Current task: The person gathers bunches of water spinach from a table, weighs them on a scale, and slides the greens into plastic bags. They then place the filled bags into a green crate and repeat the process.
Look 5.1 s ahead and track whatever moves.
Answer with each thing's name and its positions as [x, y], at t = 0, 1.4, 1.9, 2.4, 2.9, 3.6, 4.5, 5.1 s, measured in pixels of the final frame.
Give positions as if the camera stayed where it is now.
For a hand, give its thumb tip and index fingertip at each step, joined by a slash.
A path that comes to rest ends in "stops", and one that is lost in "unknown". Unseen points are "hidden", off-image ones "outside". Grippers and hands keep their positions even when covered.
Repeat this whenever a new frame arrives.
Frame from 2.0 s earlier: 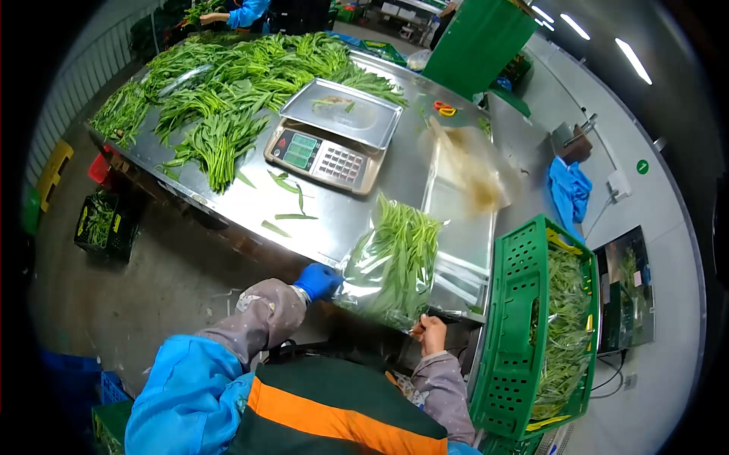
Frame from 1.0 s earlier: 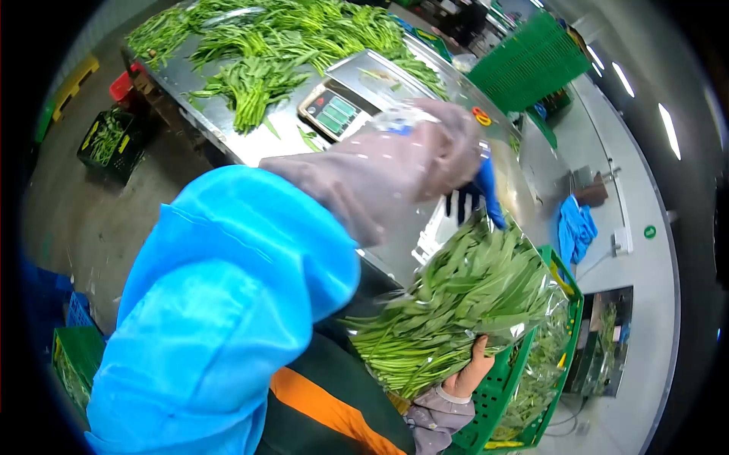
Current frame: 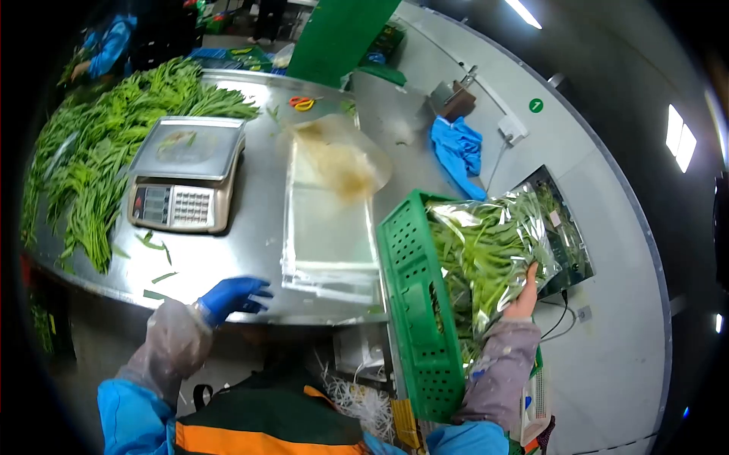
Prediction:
large bunch of water spinach: [91, 216] [91, 216] [90, 219] [100, 230] [101, 227] [206, 110] [208, 141] [201, 135]
left hand: [258, 284]/[269, 284] [113, 269]/[107, 278] [76, 225]/[86, 235] [81, 232]/[93, 241] [83, 235]/[95, 241] [171, 124]/[180, 121] [160, 184]/[162, 180] [77, 206]/[79, 204]
right hand: [531, 265]/[514, 256] [291, 185]/[289, 181] [102, 223]/[109, 234] [96, 228]/[101, 227] [93, 241]/[99, 239] [176, 134]/[188, 128] [173, 134]/[177, 125] [152, 118]/[157, 106]

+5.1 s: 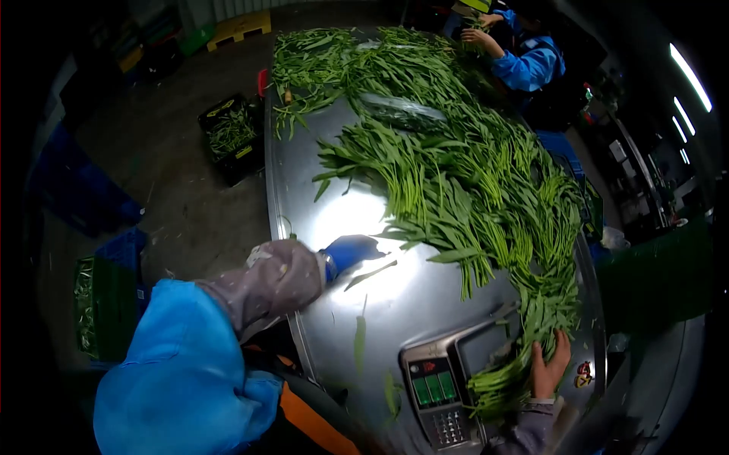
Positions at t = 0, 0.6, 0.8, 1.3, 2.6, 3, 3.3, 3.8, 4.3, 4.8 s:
leafy bunch of water spinach: [376, 168] [383, 164] [386, 162] [370, 160] [373, 287] [342, 251] [389, 225] [384, 282] [400, 295] [399, 300]
left hand: [377, 263]/[380, 252] [411, 182]/[404, 191] [413, 178]/[405, 190] [377, 179]/[384, 184] [347, 336]/[358, 328] [318, 276]/[330, 278] [372, 287]/[385, 283] [378, 328]/[389, 321] [387, 344]/[395, 339] [391, 339]/[399, 343]
right hand: [533, 342]/[549, 328] [421, 201]/[428, 206] [413, 196]/[419, 200] [378, 180]/[384, 183] [362, 334]/[363, 328] [465, 383]/[464, 386] [525, 389]/[522, 394] [512, 420]/[509, 421] [496, 393]/[500, 402] [386, 356]/[388, 356]

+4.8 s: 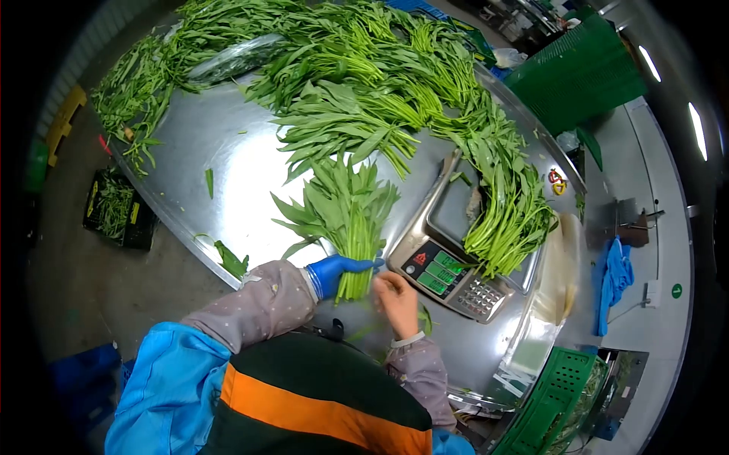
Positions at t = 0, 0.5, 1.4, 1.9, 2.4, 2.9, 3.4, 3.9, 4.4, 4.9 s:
large bunch of water spinach: [510, 210] [510, 210] [510, 210] [510, 210] [510, 210] [504, 197] [511, 206] [554, 228] [532, 302] [542, 309]
leafy bunch of water spinach: [349, 222] [345, 221] [333, 201] [329, 206] stops
stained translucent plastic sheet: [557, 271] [557, 271] [557, 271] [570, 261] [564, 296] [576, 297] stops
left hand: [369, 262]/[378, 260] [366, 277]/[366, 271] [322, 279]/[312, 239] [462, 288]/[450, 268] [472, 271]/[464, 267] [464, 288]/[460, 285] [514, 199]/[476, 194] [573, 244]/[558, 198] [541, 316]/[538, 286] [531, 291]/[530, 274]
right hand: [377, 281]/[379, 278] [366, 292]/[370, 293] [529, 264]/[535, 261] [559, 301]/[581, 290] [561, 311]/[567, 306] [491, 220]/[494, 198] [545, 254]/[541, 250] [573, 232]/[568, 224] [541, 308]/[538, 308] [557, 342]/[551, 340]

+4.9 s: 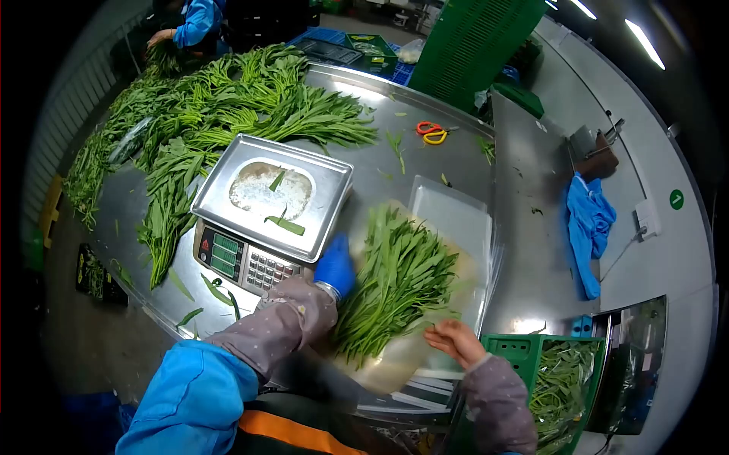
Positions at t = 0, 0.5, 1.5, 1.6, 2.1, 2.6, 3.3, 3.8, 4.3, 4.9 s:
large bunch of water spinach: [395, 282] [404, 305] [429, 448] [435, 430] [425, 348] [420, 349] [386, 430] [391, 424] [406, 378] [293, 388]
stained translucent plastic sheet: [401, 307] [408, 311] [429, 442] [432, 422] [420, 337] [420, 336] [392, 413] [412, 403] [443, 355] [433, 322]
clear plastic bag: hidden hidden [431, 306] [420, 312] [400, 301] [411, 300] [417, 307] [402, 309] [380, 346] [297, 376]
left hand: [359, 259]/[349, 238] [379, 284]/[398, 259] [388, 368]/[398, 351] [381, 374]/[385, 367] [361, 364]/[366, 359] [350, 374]/[349, 368] [358, 365]/[392, 353] [383, 384]/[415, 373] [389, 445]/[422, 426] [371, 334]/[469, 312]
right hand: [441, 326]/[438, 325] [418, 352]/[417, 351] outside outside/[432, 446] [436, 362]/[435, 348] [428, 362]/[431, 345] outside/[405, 454] [404, 453]/[395, 437] [425, 396]/[414, 384] outside/[416, 453]

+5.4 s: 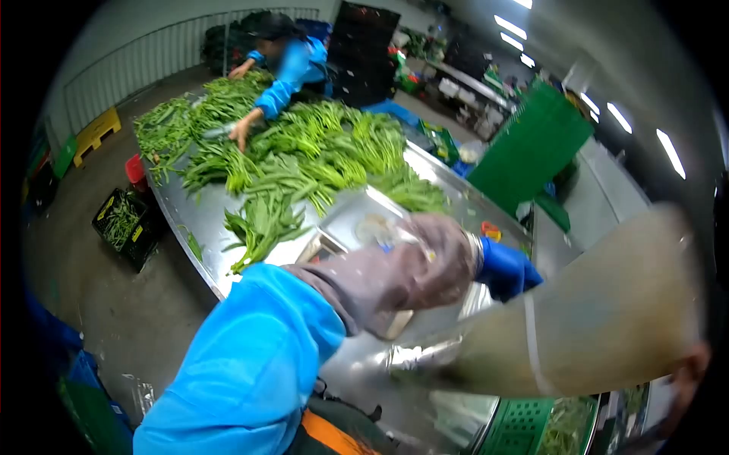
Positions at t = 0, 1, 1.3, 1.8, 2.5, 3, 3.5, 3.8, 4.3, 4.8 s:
large bunch of water spinach: [478, 362] [468, 393] [394, 408] [375, 412] [375, 411] [380, 417] [431, 380] [409, 389] [395, 402] [441, 442]
stained translucent plastic sheet: [581, 318] [491, 301] stops
clear plastic bag: [467, 358] [468, 404] [386, 420] [369, 424] [366, 425] [372, 427] [454, 357] [404, 394] [391, 406] [446, 439]
left hand: [514, 299]/[542, 301] [385, 447]/[454, 447] [316, 449]/[318, 447] outside [304, 430]/[312, 422] [316, 425]/[317, 417] [456, 284]/[446, 292] [371, 374]/[359, 373] [357, 428]/[382, 423] [498, 433]/[481, 414]
right hand: [684, 366]/[681, 364] outside/[487, 453] outside [317, 451]/[325, 441] outside outside [558, 366]/[548, 367] [460, 433]/[453, 438] [406, 439]/[407, 439] outside/[457, 450]

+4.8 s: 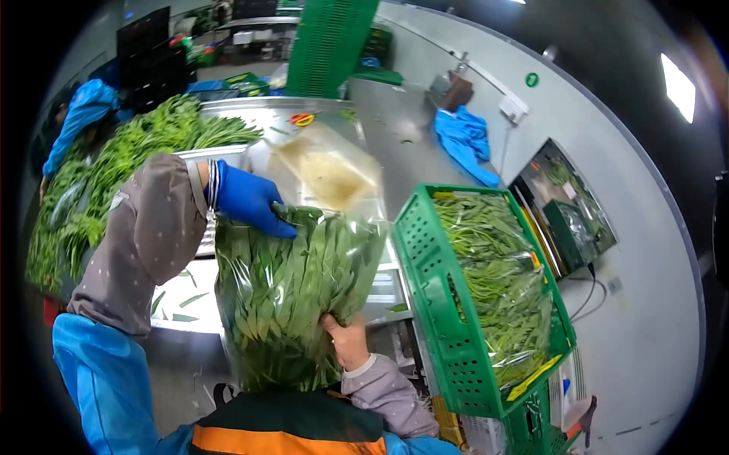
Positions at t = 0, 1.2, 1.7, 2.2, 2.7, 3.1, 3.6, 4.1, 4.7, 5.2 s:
large bunch of water spinach: [294, 296] [490, 244] [469, 208] hidden hidden hidden hidden hidden hidden hidden
leafy bunch of water spinach: [121, 247] [121, 247] [121, 247] [121, 247] [118, 240] [102, 246] [103, 246] [50, 231] [79, 246] [73, 250]
clear plastic bag: [296, 290] [490, 244] [469, 208] hidden hidden hidden hidden hidden hidden hidden
left hand: [289, 238]/[274, 235] [476, 297]/[496, 259] unknown
right hand: [322, 315]/[328, 298] [508, 233]/[519, 223] unknown

